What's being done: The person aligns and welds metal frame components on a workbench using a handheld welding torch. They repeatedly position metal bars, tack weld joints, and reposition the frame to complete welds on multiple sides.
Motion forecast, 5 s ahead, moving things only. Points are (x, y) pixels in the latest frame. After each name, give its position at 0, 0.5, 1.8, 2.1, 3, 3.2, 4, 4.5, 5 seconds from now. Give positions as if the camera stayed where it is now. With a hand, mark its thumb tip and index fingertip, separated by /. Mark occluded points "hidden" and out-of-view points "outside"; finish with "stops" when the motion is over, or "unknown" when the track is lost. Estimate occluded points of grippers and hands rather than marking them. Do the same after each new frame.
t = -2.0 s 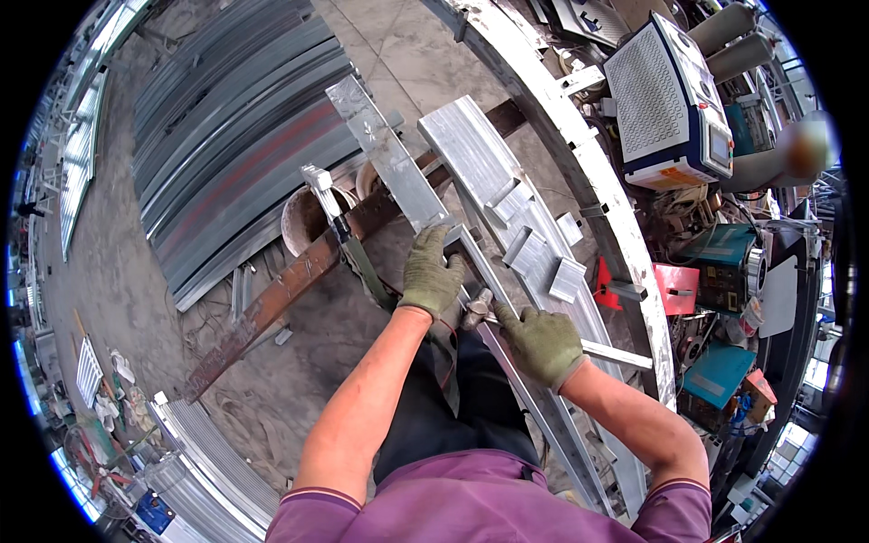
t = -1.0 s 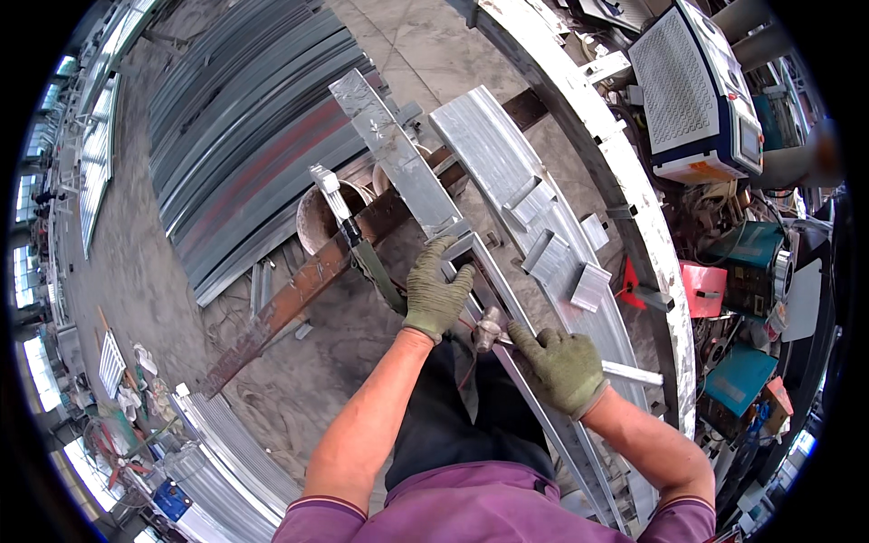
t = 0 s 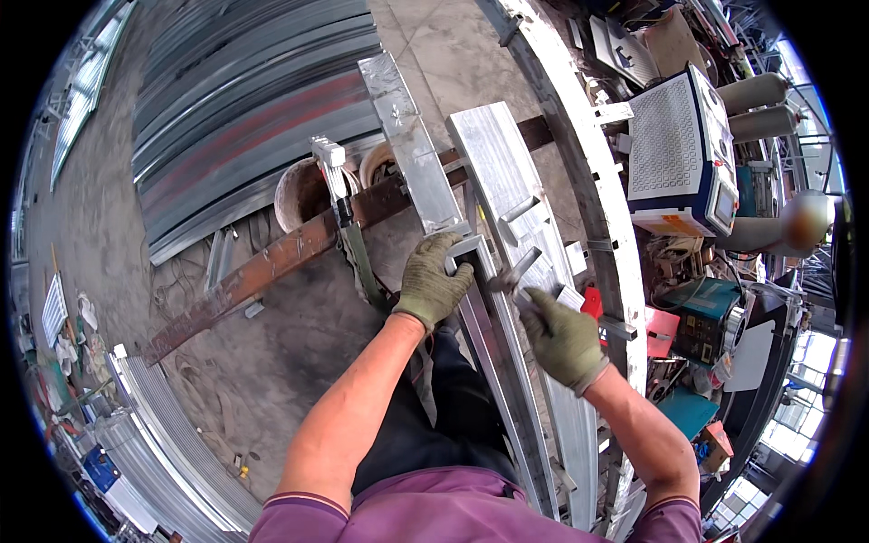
metal-handled hammer: (540, 307) (522, 221) (570, 389) (577, 379) stops
silver handheld welding torch: (334, 174) (334, 174) (334, 174) (334, 174) (336, 184) (337, 183) (348, 357) (462, 485) (575, 527)
long narrow rectangular metal frame: (508, 373) (507, 368) (526, 413) stops
left hand: (467, 267)/(458, 237) (465, 266)/(457, 237) (436, 276)/(434, 247) (444, 271)/(441, 244) (473, 275)/(466, 245) (472, 275)/(463, 246) (458, 248)/(450, 218) (461, 252)/(451, 219) (469, 263)/(462, 235)
right hand: (524, 314)/(529, 291) (508, 213)/(513, 219) (560, 387)/(569, 375) (566, 383)/(575, 371) (342, 243)/(375, 224) (339, 241)/(363, 229) (339, 389)/(350, 380) (410, 516)/(424, 500) (502, 467)/(535, 458)

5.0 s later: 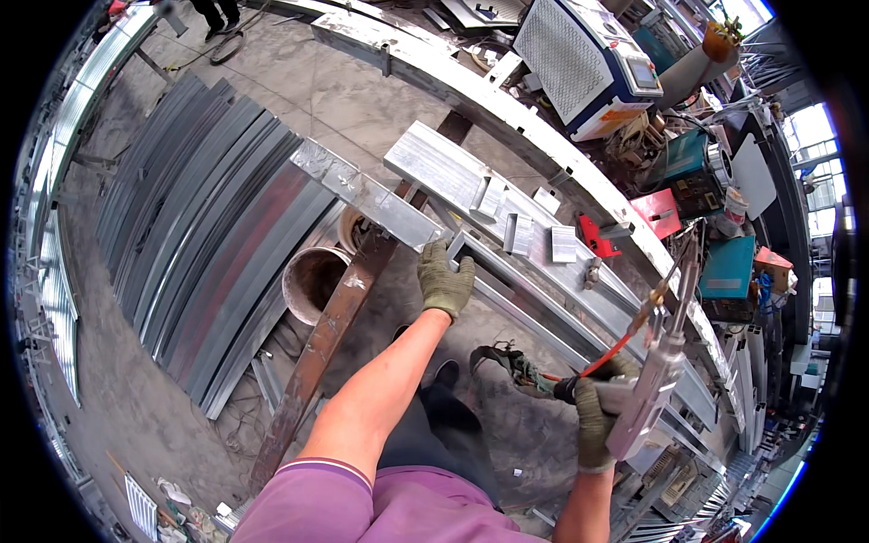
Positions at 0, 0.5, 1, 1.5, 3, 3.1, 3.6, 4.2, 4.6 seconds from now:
silver handheld welding torch: (652, 384) (549, 290) (509, 279) (501, 276) (499, 274) (499, 275) (501, 278) (501, 284) (502, 288)
right hand: (583, 387)/(604, 365) (520, 340)/(529, 330) (499, 334)/(509, 317) (496, 331)/(506, 314) (497, 329)/(507, 307) (497, 330)/(507, 307) (498, 333)/(508, 312) (498, 336)/(508, 317) (499, 340)/(510, 319)

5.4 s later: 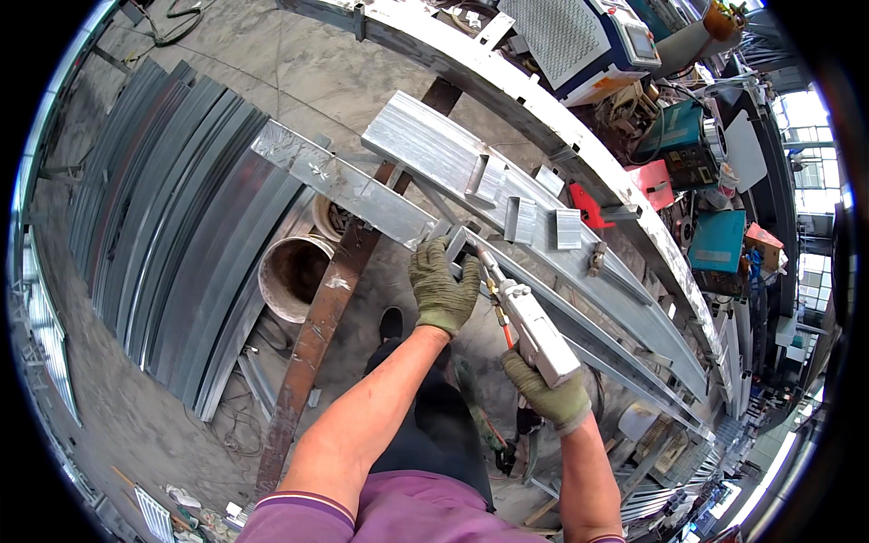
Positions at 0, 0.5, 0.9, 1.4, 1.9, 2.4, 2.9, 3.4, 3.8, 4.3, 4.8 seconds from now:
silver handheld welding torch: (532, 326) (525, 315) (526, 315) (524, 316) (523, 317) (524, 319) (525, 322) (545, 331) (579, 328) (593, 291) (578, 276)
left hand: (471, 260)/(449, 240) (472, 261)/(449, 239) (473, 262)/(451, 240) (473, 262)/(450, 239) (472, 260)/(447, 234) (473, 259)/(446, 234) (471, 258)/(444, 236) (473, 261)/(449, 239) (472, 262)/(448, 240) (472, 261)/(438, 248) (488, 266)/(424, 262)
right hand: (508, 363)/(517, 342) (499, 353)/(507, 331) (498, 352)/(508, 331) (497, 354)/(508, 327) (496, 354)/(507, 328) (497, 356)/(507, 337) (498, 360)/(509, 331) (514, 368)/(523, 359) (543, 362)/(552, 356) (567, 331)/(575, 324) (567, 315)/(572, 311)

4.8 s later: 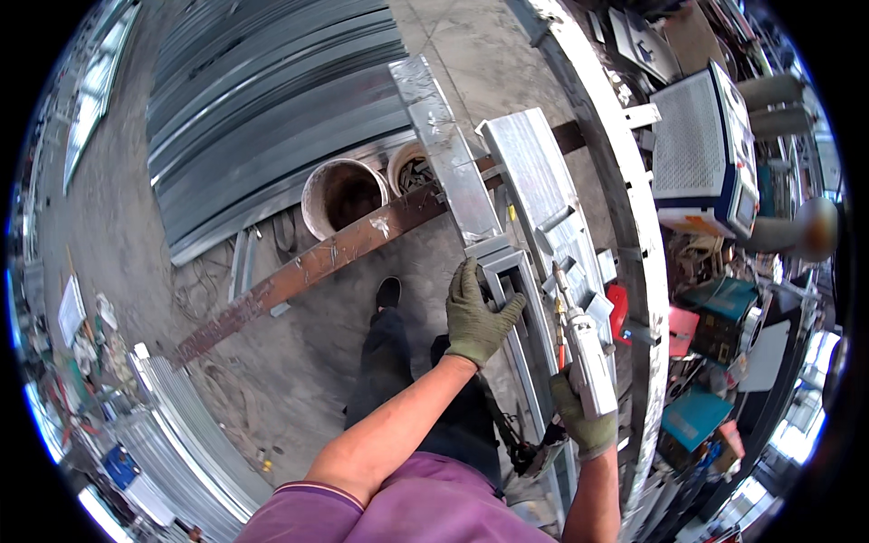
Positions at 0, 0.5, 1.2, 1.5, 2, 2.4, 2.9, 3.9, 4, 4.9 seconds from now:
silver handheld welding torch: (587, 356) (614, 342) (697, 411) (693, 327) (587, 302) (583, 294) stops
left hand: (517, 298)/(469, 258) (527, 305)/(469, 262) (516, 299)/(474, 257) (506, 290)/(461, 261) (515, 306)/(468, 286) (515, 305)/(482, 287) (517, 306)/(480, 286) stops
right hand: (556, 381)/(563, 381) (582, 370)/(587, 363) (678, 446)/(684, 425) (689, 380)/(691, 357) (599, 338)/(604, 320) (596, 331)/(590, 310) (598, 331)/(590, 310) (596, 333)/(590, 311) (595, 333)/(589, 311) (588, 330)/(592, 313)

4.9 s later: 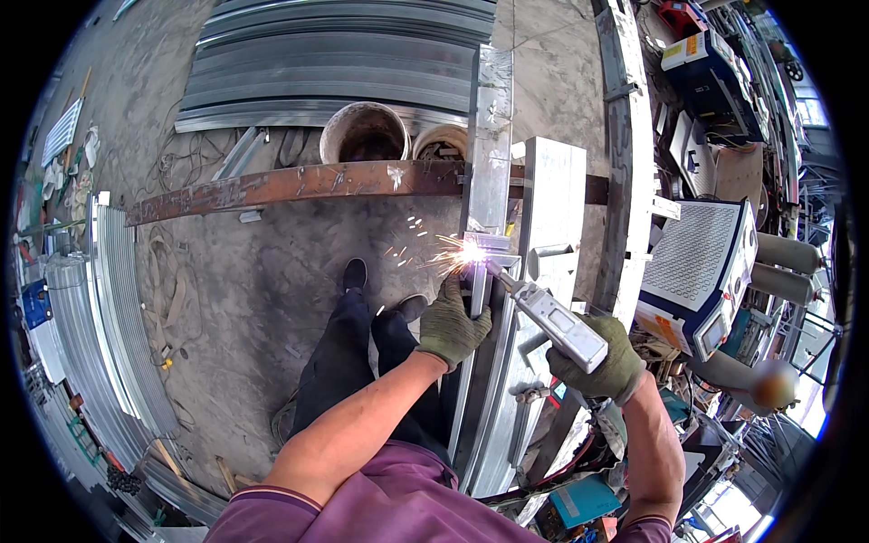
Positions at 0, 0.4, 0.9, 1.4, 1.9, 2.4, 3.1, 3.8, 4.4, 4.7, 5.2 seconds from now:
silver handheld welding torch: (555, 320) (557, 321) (557, 323) (559, 325) (575, 336) (591, 337) (576, 433) (507, 384) (479, 380) (430, 336) (439, 428)
left hand: (486, 309)/(455, 270) (486, 309)/(457, 271) (485, 310)/(457, 273) (485, 309)/(458, 272) (482, 308)/(459, 274) (484, 313)/(453, 273) (450, 377)/(450, 348) (419, 453)/(430, 428) (398, 388)/(411, 357) (376, 372)/(389, 347) (422, 442)/(436, 426)
right hand: (550, 355)/(558, 341) (556, 356)/(563, 347) (557, 360)/(555, 338) (559, 365)/(559, 344) (566, 374)/(569, 357) (567, 373)/(572, 358) (548, 457)/(555, 454) (458, 379)/(468, 382) (422, 427)/(446, 417) (400, 441)/(412, 438) (456, 488)/(461, 485)

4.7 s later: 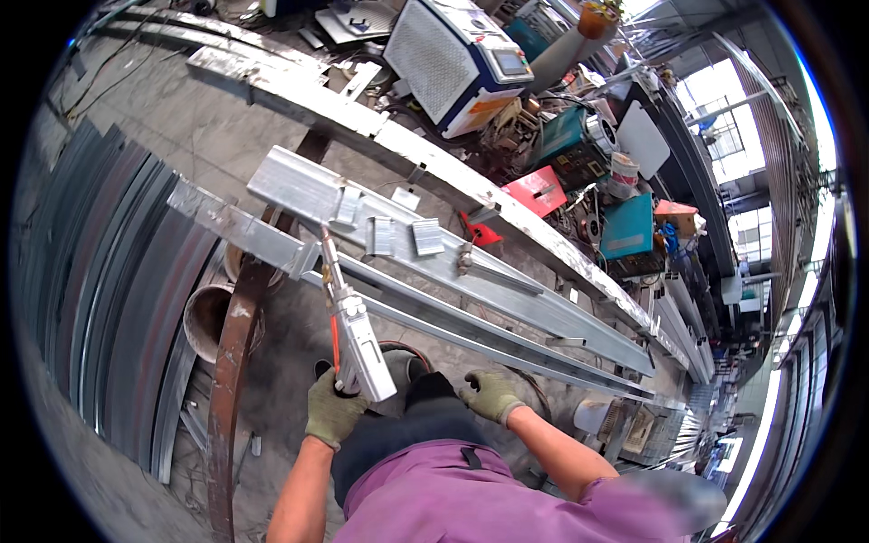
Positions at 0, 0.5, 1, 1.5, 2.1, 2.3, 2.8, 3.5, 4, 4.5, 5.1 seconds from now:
metal-handled hammer: (493, 273) (493, 273) (486, 272) (436, 240) (345, 204) (334, 210) stops
silver handheld welding torch: (356, 337) (456, 354) (472, 361) (398, 393) (386, 419) (399, 390) (491, 350) (512, 362) (546, 359) (490, 358) (445, 386)
long narrow rectangular metal frame: (468, 335) (468, 335) (468, 335) (468, 335) (468, 335) (468, 335) (517, 364) (503, 368) (485, 354) (525, 373) (549, 359)
left hand: (370, 390)/(355, 372) (465, 372)/(453, 356) (496, 391)/(477, 384) (450, 402)/(436, 397) (439, 416)/(429, 414) (441, 400)/(433, 403) (487, 376)/(477, 354) (486, 386)/(475, 368) (508, 380)/(498, 368) (498, 401)/(468, 388) (480, 425)/(457, 424)
right hand: (462, 390)/(467, 379) (542, 351)/(543, 346) (499, 293)/(500, 283) (461, 264)/(465, 256) (387, 229)/(389, 216) (447, 276)/(446, 259) (569, 385)/(575, 370) (569, 400)/(569, 394) (574, 384)/(570, 376) (594, 388)/(588, 383) (578, 344)/(583, 327)

